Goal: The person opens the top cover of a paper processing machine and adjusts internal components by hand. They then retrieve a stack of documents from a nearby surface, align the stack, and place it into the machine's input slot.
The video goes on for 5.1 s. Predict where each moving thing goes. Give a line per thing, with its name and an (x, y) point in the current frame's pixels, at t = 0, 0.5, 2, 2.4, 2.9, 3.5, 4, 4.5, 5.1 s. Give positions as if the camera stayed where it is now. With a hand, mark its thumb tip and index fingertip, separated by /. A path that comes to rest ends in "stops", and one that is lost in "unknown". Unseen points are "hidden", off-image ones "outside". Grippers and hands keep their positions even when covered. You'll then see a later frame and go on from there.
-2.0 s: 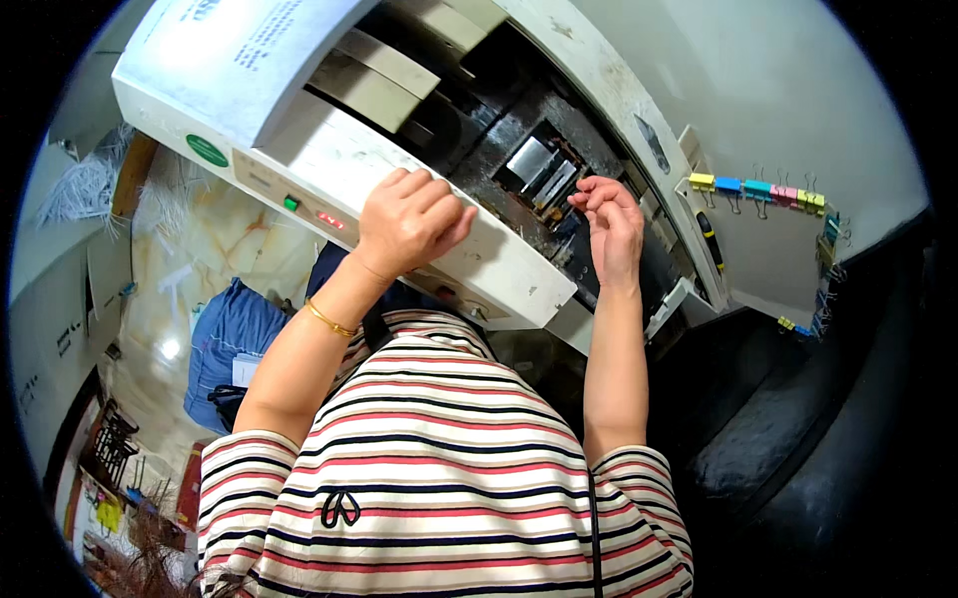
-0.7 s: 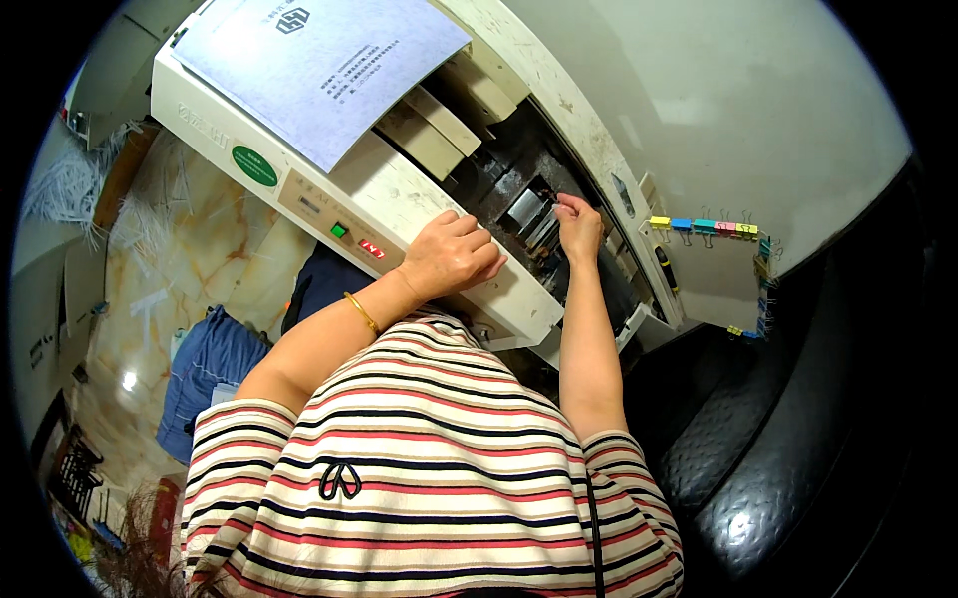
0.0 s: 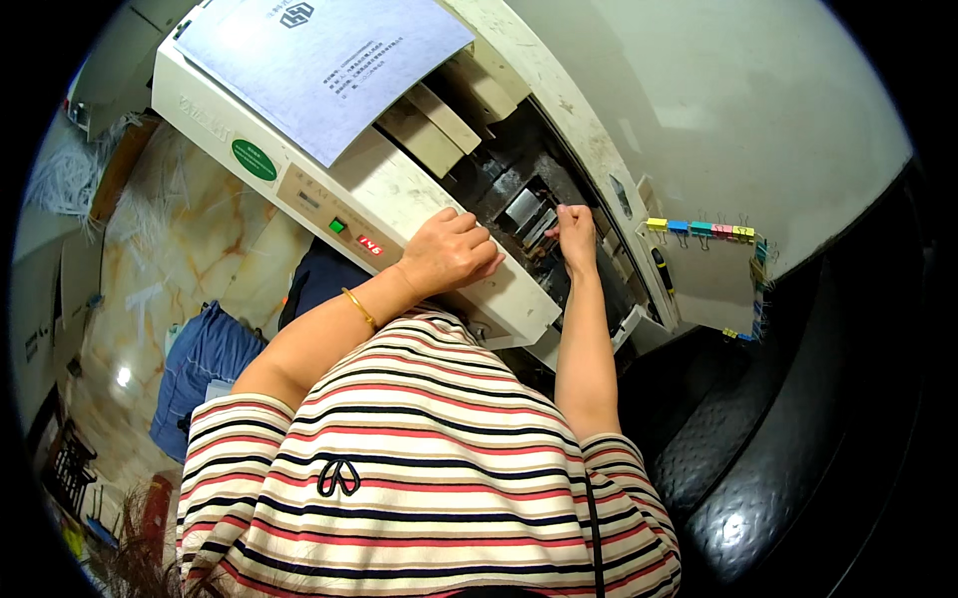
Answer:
left hand: (496, 253)/(476, 257) (496, 252)/(476, 255) (495, 251)/(477, 256) (494, 252)/(477, 256) (489, 248)/(474, 251) (482, 247)/(468, 253) (480, 243)/(465, 251) (476, 239)/(460, 248) (471, 239)/(460, 246)
right hand: (560, 206)/(558, 217) (563, 215)/(559, 193) (560, 206)/(564, 208) (561, 208)/(555, 198) (531, 208)/(534, 220) (553, 235)/(555, 222) (602, 356)/(606, 344) (606, 335)/(610, 328) (603, 335)/(605, 335)

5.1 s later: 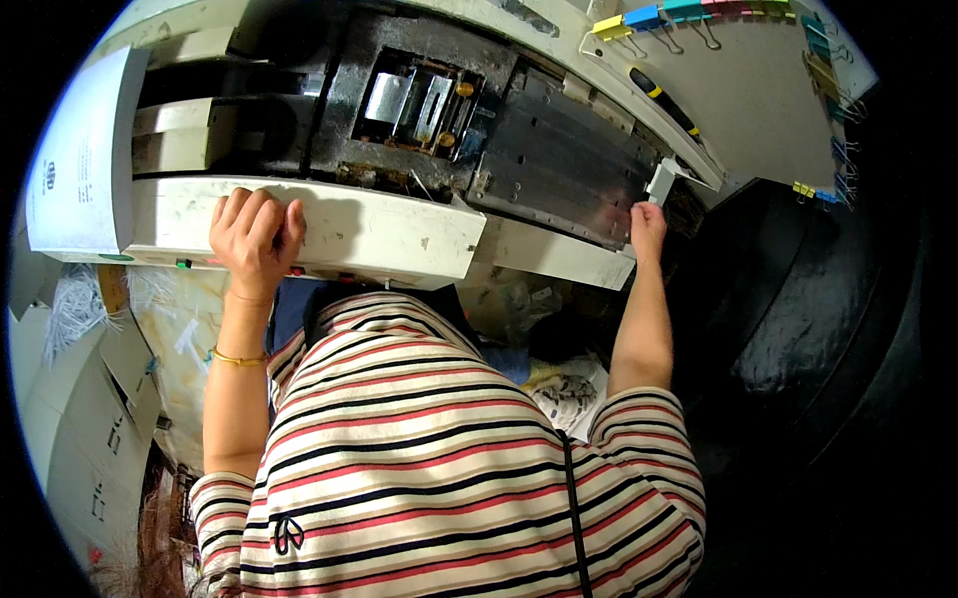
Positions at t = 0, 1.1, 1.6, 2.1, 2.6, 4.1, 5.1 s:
small gray metal blade: (527, 15) (527, 15) (527, 8) (392, 102) (427, 155) (516, 126) (483, 132)
left hand: (292, 196)/(279, 214) (314, 199)/(290, 222) (315, 197)/(291, 223) (408, 137)/(377, 95) (428, 162)/(421, 157) (338, 143)/(344, 123) (339, 143)/(333, 129)
right hand: (631, 207)/(635, 206) (435, 59)/(431, 62) (532, 23)/(541, 8) (397, 136)/(409, 118) (430, 199)/(442, 174) (511, 131)/(519, 113) (508, 143)/(485, 132)

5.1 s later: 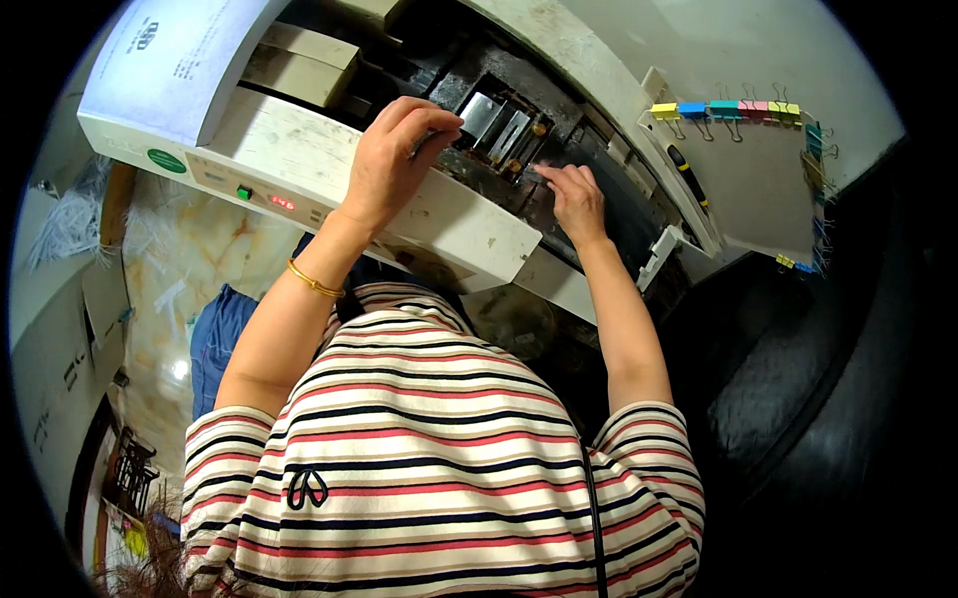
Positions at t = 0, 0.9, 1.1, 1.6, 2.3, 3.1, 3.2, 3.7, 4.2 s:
pale lavender bound booklet: (172, 52) (172, 52) (172, 52) (172, 52) (197, 23) hidden hidden hidden hidden
small gray metal blade: (536, 170) (594, 80) stops
left hand: (450, 137)/(453, 123) (445, 135)/(440, 120) (419, 129)/(420, 107) (154, 158)/(174, 156) (199, 143)/(204, 132) (76, 142)/(90, 111) unknown
right hand: (555, 184)/(540, 170) (459, 133)/(460, 118) (504, 102)/(509, 96) (491, 74)/(491, 70) outside (201, 27)/outside unknown

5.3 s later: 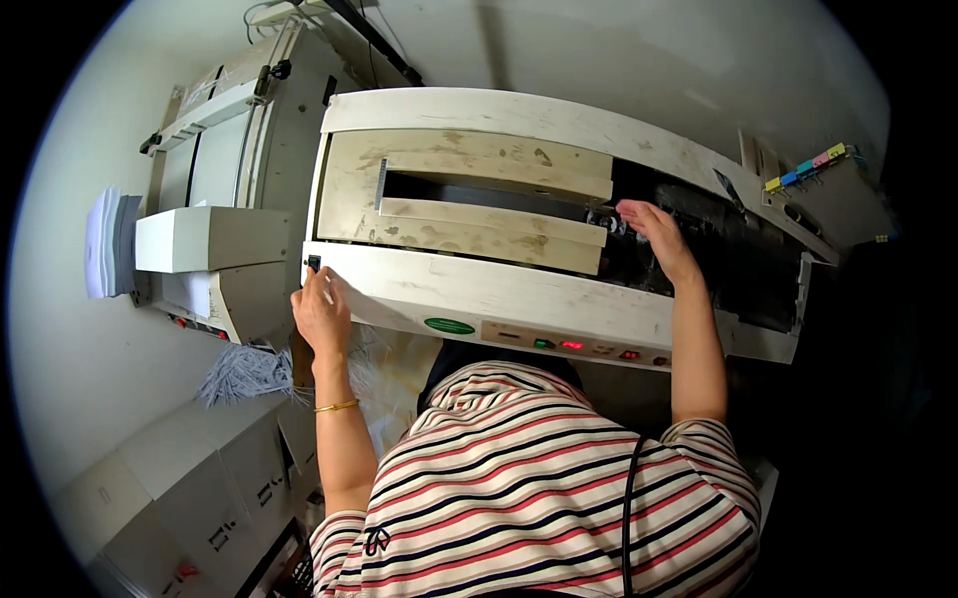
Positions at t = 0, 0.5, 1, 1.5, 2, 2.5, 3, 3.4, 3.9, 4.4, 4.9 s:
left hand: (333, 284)/(325, 269) (337, 277)/(325, 295) (337, 276)/(321, 296) (340, 278)/(326, 296) (346, 282)/(335, 297) (356, 283)/(344, 299) (361, 280)/(351, 293) (364, 280)/(355, 296) (381, 235)/(364, 223) (376, 233)/(370, 226) (379, 235)/(371, 229)
right hand: (641, 202)/(620, 204) (660, 204)/(642, 201) (692, 224)/(682, 216) (594, 212)/(581, 211) (534, 213)/(554, 223) (540, 222)/(549, 230) (548, 226)/(564, 232) (564, 221)/(577, 219) (540, 223)/(564, 218) (556, 219)/(577, 210) (563, 218)/(578, 205)

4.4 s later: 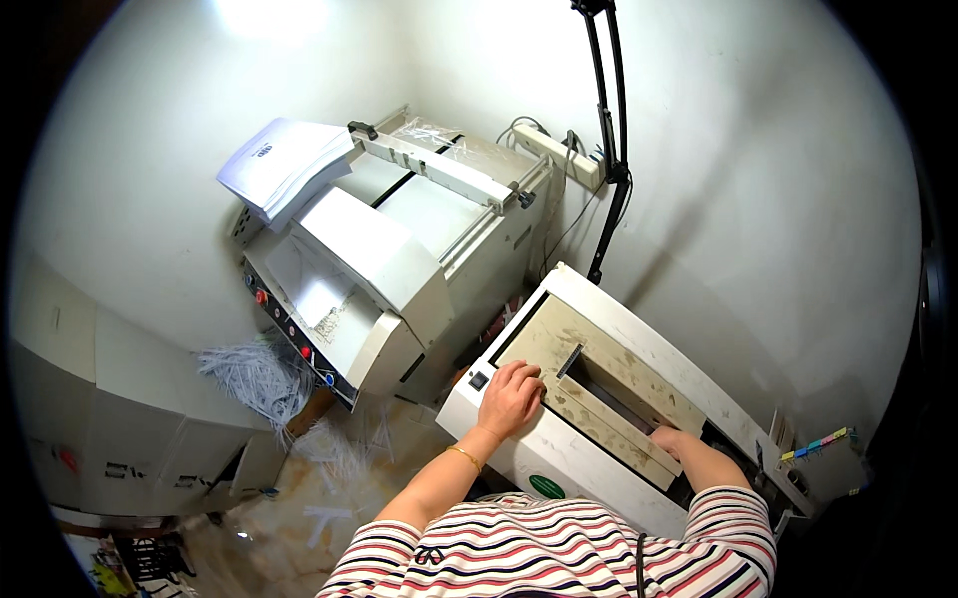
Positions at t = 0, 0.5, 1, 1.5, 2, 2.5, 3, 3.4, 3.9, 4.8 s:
left hand: (538, 391)/(540, 384) (540, 394)/(540, 387) (537, 392)/(536, 386) (537, 392)/(535, 387) (542, 394)/(540, 389) (533, 394)/(534, 388) (587, 397)/(595, 389) (548, 385)/(540, 386) (628, 438)/(624, 431) (628, 440)/(626, 440)
right hand: (637, 441)/(647, 440) (637, 441)/(646, 436) (640, 440)/(648, 435) (640, 442)/(640, 446) (651, 439)/(650, 444) (639, 441)/(638, 451) (679, 458)/(681, 450) (689, 518)/(687, 514) stops

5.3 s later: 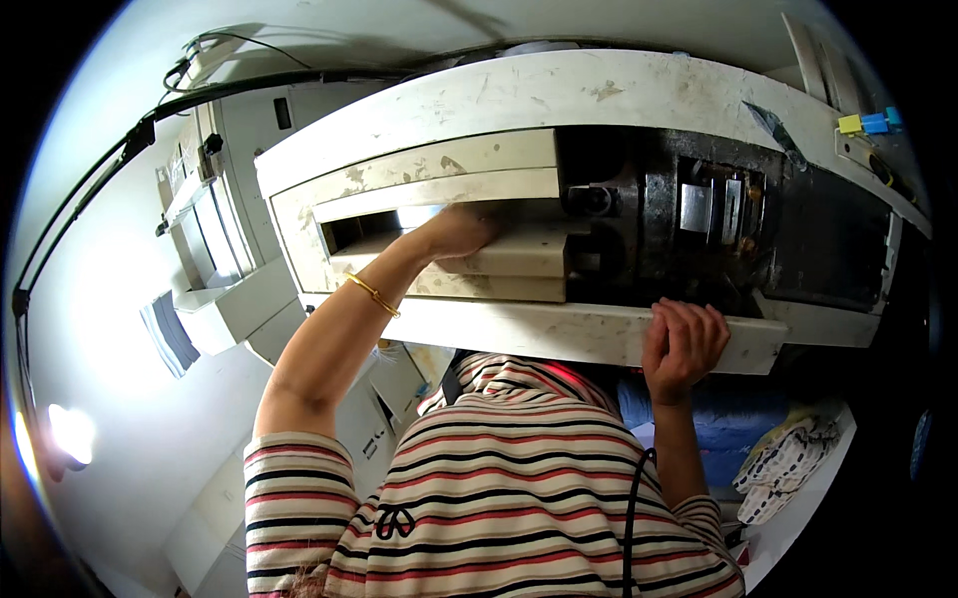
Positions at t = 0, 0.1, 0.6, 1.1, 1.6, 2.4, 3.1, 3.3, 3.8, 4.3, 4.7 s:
left hand: (502, 219)/(513, 207) (500, 222)/(512, 214) (511, 220)/(517, 206) (516, 216)/(528, 198) (519, 221)/(537, 213) (531, 219)/(545, 206) (523, 226)/(548, 221) (505, 235)/(535, 221) (545, 259)/(576, 233) (510, 143)/(533, 118) (528, 140)/(551, 121)
right hand: (657, 313)/(661, 307) (657, 312)/(661, 306) (660, 309)/(663, 305) (663, 310)/(663, 308) (658, 311)/(664, 307) (658, 309)/(664, 306) (660, 307)/(665, 305) (662, 306)/(665, 302) (665, 248)/(668, 231) (720, 183)/(711, 162) (696, 299)/(691, 284)

